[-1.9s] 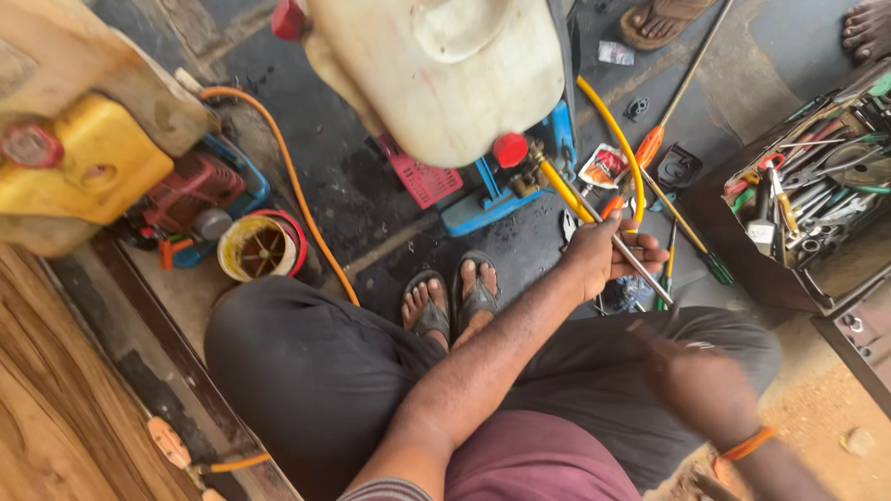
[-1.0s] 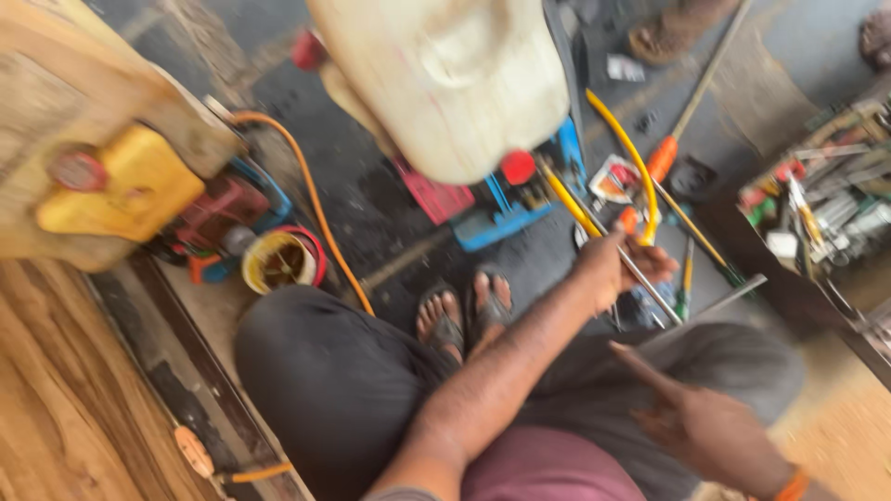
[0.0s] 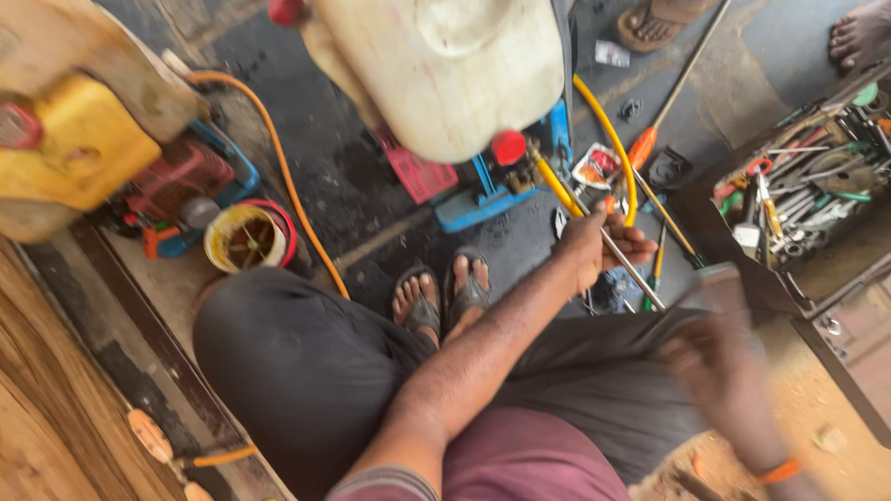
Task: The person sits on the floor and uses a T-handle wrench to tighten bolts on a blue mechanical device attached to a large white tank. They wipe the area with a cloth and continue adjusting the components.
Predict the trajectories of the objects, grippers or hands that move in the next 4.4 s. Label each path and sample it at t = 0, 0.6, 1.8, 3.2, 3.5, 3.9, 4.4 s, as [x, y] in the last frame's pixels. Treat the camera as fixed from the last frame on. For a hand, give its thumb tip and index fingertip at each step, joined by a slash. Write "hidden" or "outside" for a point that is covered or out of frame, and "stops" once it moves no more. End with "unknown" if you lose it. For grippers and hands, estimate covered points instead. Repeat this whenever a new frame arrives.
steel T-handle wrench: [628, 267] [626, 270] [613, 279] [625, 277] [626, 277] [620, 279] [640, 245]
left hand: [599, 205]/[619, 226] [596, 211]/[617, 234] [593, 207]/[615, 224] [586, 208]/[610, 223] [581, 207]/[607, 220] [588, 208]/[614, 224] [645, 225]/[666, 232]
right hand: [670, 354]/[675, 341] [649, 378]/[649, 334] [654, 374]/[663, 317] [728, 361]/[720, 314] [665, 390]/[713, 335] [726, 338]/[718, 318] [630, 299]/[618, 287]

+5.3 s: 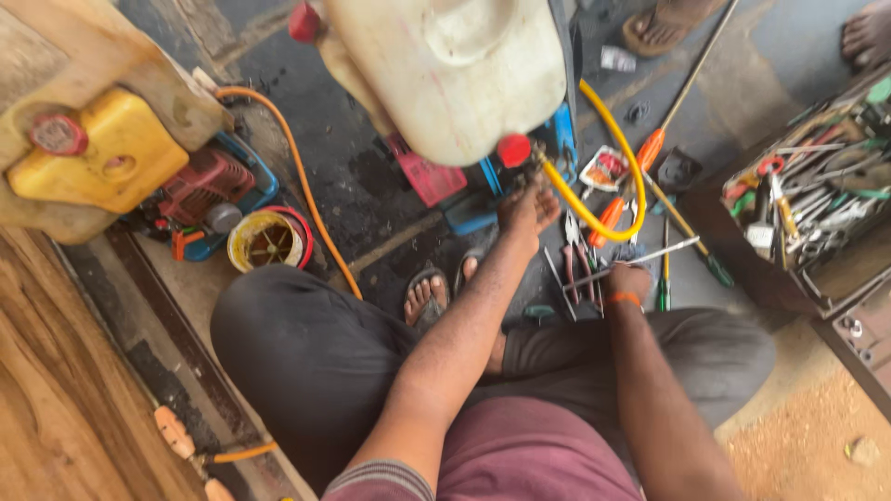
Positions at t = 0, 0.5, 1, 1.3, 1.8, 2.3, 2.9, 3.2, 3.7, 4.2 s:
left hand: [540, 181]/[539, 189] [535, 186]/[545, 188] [542, 182]/[547, 188] [543, 184]/[551, 191] [541, 184]/[546, 190] [540, 180]/[545, 190] [543, 182]/[555, 186] [547, 181]/[557, 188] [556, 195]/[565, 206] [531, 272]/[522, 278]
right hand: [616, 263]/[612, 272] [562, 177]/[557, 188] [571, 183]/[565, 188] [589, 199]/[592, 204] [608, 276]/[600, 268] [590, 274]/[598, 274] [563, 284]/[567, 276] [556, 278]/[560, 283] [564, 269]/[562, 272] [541, 282]/[551, 283]

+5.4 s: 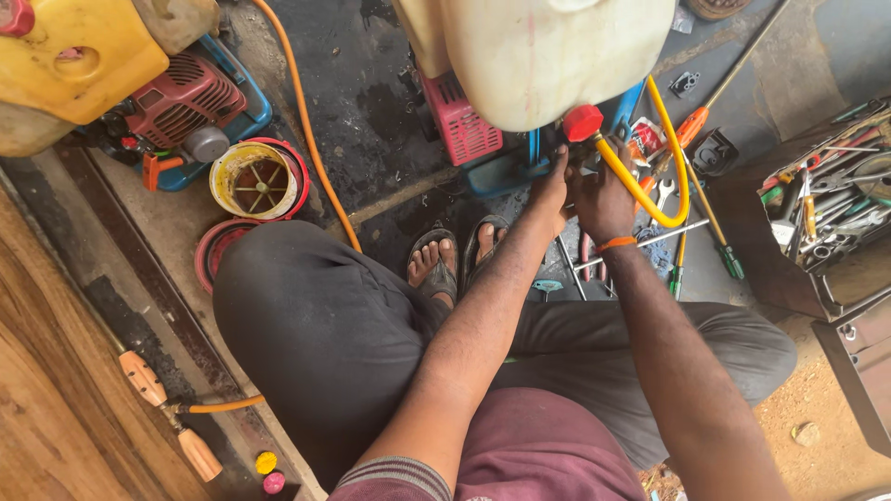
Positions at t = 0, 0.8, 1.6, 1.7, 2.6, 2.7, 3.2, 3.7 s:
yellow hose with brass fitting: [678, 221] [678, 221] [678, 221] [678, 221] [667, 169] [671, 173] [644, 227] [646, 282]
sprayer with white tank and blue base: [543, 58] [515, 96] [515, 96] [515, 96] [546, 73] [552, 76] [561, 74] [538, 74]
left hand: [562, 147]/[574, 168] [555, 143]/[572, 145] [560, 154]/[574, 162] [563, 156]/[577, 162] [573, 152]/[584, 156] [575, 153]/[585, 157] [573, 157]/[587, 169] [555, 154]/[571, 168]
right hand: [569, 174]/[601, 139] [583, 191]/[591, 162] [621, 299]/[632, 280] [608, 235]/[620, 205] [568, 139]/[573, 135] [568, 140]/[574, 135] [560, 154]/[578, 138] [593, 215]/[599, 172]

